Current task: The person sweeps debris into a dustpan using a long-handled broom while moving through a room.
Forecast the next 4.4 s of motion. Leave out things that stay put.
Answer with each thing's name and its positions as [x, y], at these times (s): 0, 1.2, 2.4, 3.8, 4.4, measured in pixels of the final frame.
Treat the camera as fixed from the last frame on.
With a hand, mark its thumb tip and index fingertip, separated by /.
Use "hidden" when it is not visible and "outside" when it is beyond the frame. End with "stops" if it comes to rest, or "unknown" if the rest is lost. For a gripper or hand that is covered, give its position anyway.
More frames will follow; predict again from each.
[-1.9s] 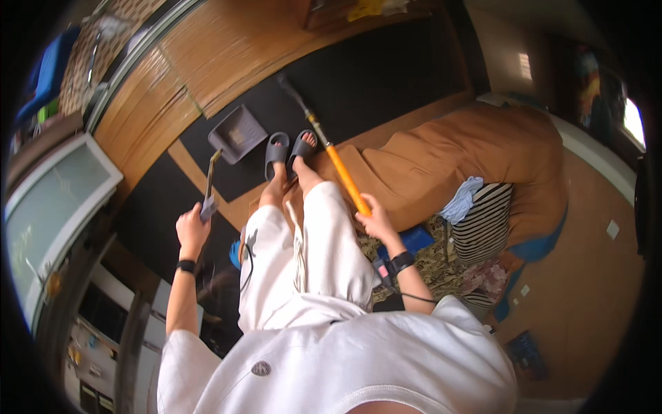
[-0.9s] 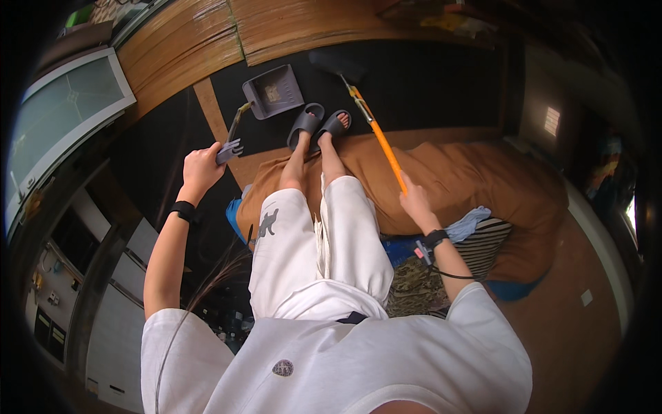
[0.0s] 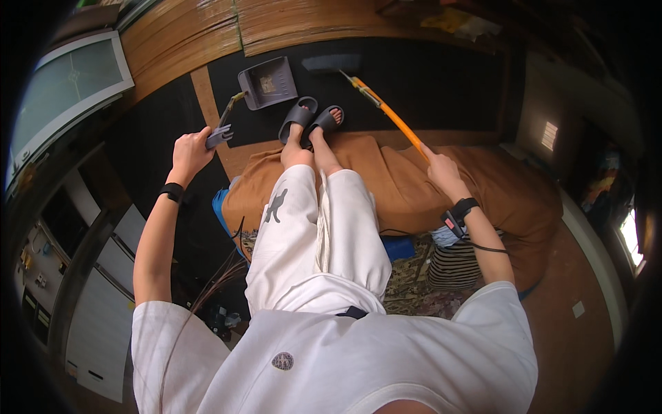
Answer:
broom with orange handle: [384, 108] [286, 134] [266, 154] [235, 151] [386, 144]
gray long-handled dustpan: [268, 84] [238, 97] [219, 121] [196, 137] [200, 135]
left hand: [212, 143]/[208, 136] [234, 120]/[228, 118] [216, 157]/[212, 154] [186, 172]/[180, 171] [187, 175]/[181, 173]
right hand: [434, 164]/[424, 141] [325, 194]/[325, 174] [273, 211]/[281, 192] [277, 202]/[281, 181] [366, 189]/[377, 179]

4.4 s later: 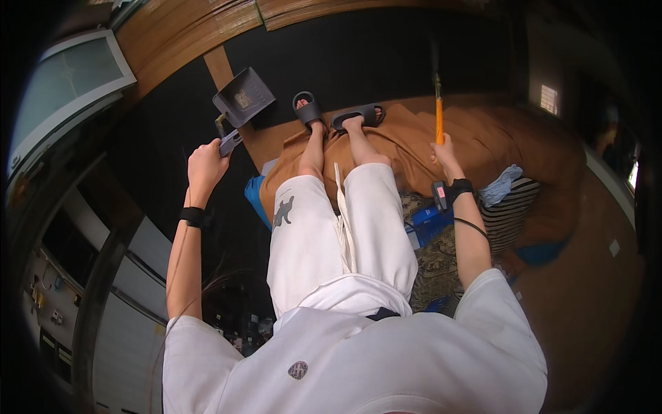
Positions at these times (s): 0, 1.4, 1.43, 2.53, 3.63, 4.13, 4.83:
broom with orange handle: [439, 101] [396, 103] [404, 104] [367, 117] [317, 124] [268, 111] [316, 118]
gray long-handled dustpan: [243, 98] [245, 100] [245, 101] [259, 83] [215, 110] [210, 115] [189, 150]
left hand: [229, 148]/[219, 148] [234, 138]/[227, 136] [234, 138]/[227, 136] [230, 162]/[228, 153] [246, 146]/[246, 145] [189, 182]/[185, 178] [176, 233]/[170, 242]
right hand: [427, 149]/[433, 138] [422, 179]/[427, 157] [426, 176]/[431, 154] [375, 193]/[385, 164] [327, 192]/[337, 167] [297, 169]/[303, 144] [375, 152]/[360, 136]

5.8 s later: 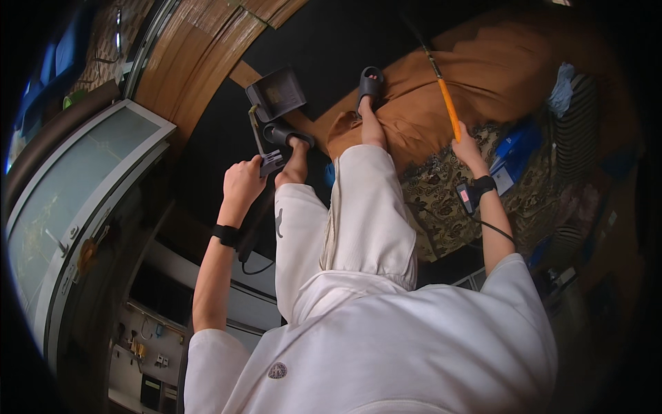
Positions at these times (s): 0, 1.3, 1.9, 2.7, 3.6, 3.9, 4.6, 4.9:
broom with orange handle: [441, 83] [424, 101] [325, 130] [447, 101] [331, 161] [331, 171] [382, 127] [347, 150]
gray long-handled dustpan: [276, 94] [274, 98] [288, 93] [285, 101] [236, 158] [236, 165] [248, 158] [257, 153]
left hand: [263, 170]/[259, 162] [276, 142]/[272, 134] [271, 137]/[265, 131] [275, 138]/[267, 133] [223, 215]/[213, 220] [218, 219]/[211, 224] [234, 220]/[225, 226] [240, 211]/[232, 214]
right hand: [453, 141]/[459, 121] [427, 169]/[435, 146] [360, 191]/[360, 166] [442, 142]/[450, 130] [336, 216]/[347, 200] [344, 228]/[352, 213] [381, 177]/[388, 164] [355, 202]/[361, 190]

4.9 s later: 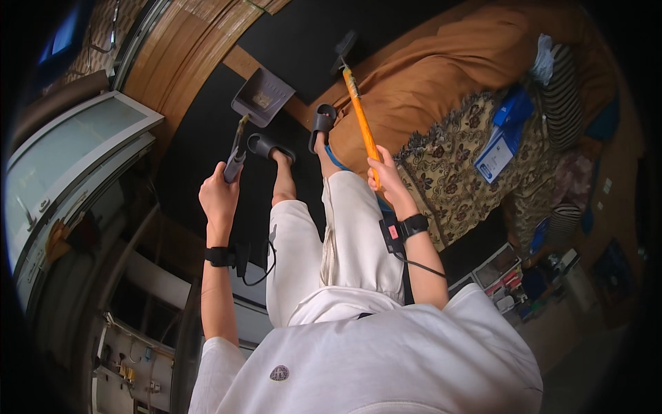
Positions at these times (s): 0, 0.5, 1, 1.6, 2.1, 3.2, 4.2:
broom with orange handle: [357, 105] [387, 93] [378, 104] [409, 73] [359, 99] [345, 90] [355, 91]
gray long-handled dustpan: [263, 97] [275, 85] [275, 83] [284, 82] [286, 80] [281, 80] [290, 77]
left hand: [238, 167]/[226, 174] [244, 140]/[230, 145] [272, 119]/[258, 121] [272, 115]/[258, 117] [278, 114]/[264, 114] [282, 109]/[272, 109] [290, 109]/[276, 110]
right hand: [370, 159]/[374, 149] [391, 154]/[399, 136] [405, 150]/[406, 139] [412, 123]/[416, 110] [385, 162]/[387, 146] [397, 137]/[393, 120] [390, 134]/[386, 119]

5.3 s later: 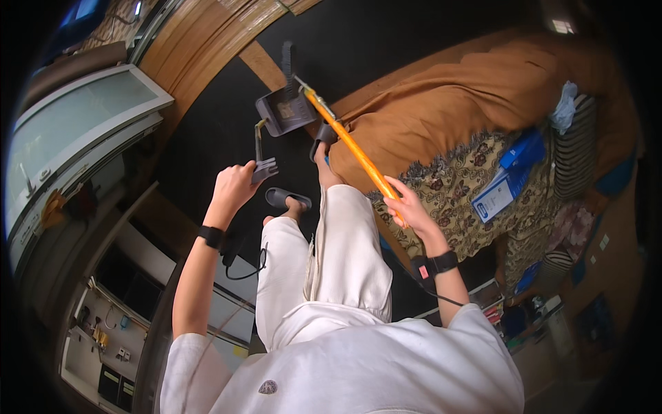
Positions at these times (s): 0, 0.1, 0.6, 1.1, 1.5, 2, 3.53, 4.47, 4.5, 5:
broom with orange handle: [341, 131] [338, 114] [246, 74] [245, 134] [266, 187] [315, 168] [316, 210] [338, 226] [339, 227] [327, 230]
gray long-handled dustpan: [287, 109] [280, 111] [220, 168] [208, 229] [212, 234] [219, 230] [223, 236] [229, 234] stops
left hand: [261, 178]/[251, 174] [247, 195]/[238, 191] [227, 266]/[223, 274] [234, 284]/[239, 288] [227, 279]/[231, 282] [235, 278]/[238, 280] [230, 270]/[232, 274] stops
right hand: [385, 201]/[384, 179] [385, 195]/[386, 170] [310, 103]/[299, 81] [299, 167]/[284, 148] [319, 221]/[313, 198] [359, 217]/[360, 196] [342, 260]/[347, 241] [353, 277]/[361, 264] [353, 278]/[361, 265] [331, 277]/[338, 265]

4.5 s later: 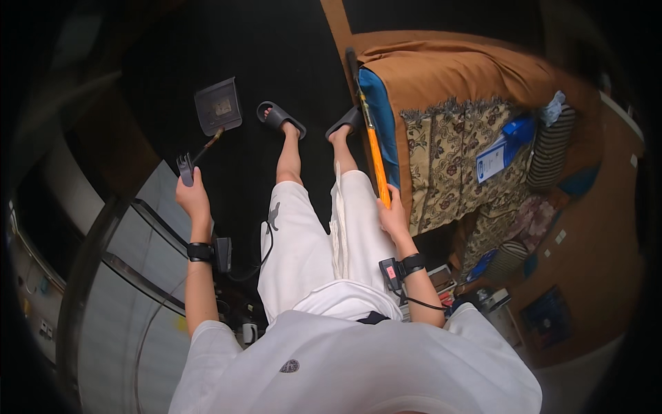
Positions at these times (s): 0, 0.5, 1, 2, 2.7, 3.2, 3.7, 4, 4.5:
broom with orange handle: [370, 131] [350, 136] [324, 117] [377, 116] [396, 83] [391, 102] [393, 116] [390, 91] [381, 132]
gray long-handled dustpan: [218, 107] [218, 105] [220, 104] [231, 101] [242, 108] [233, 115] [228, 120] stops
left hand: [195, 166]/[194, 175] [192, 173]/[191, 180] [195, 175]/[194, 182] [199, 164]/[194, 172] [230, 148]/[225, 159] [219, 156]/[215, 167] [203, 156]/[199, 164] stops
right hand: [378, 202]/[387, 187] [343, 202]/[353, 187] [334, 192]/[343, 171] [407, 179]/[408, 166] [426, 136]/[427, 122] [440, 157]/[437, 142] [442, 157]/[438, 147] [438, 146]/[435, 131] [434, 174]/[430, 162]

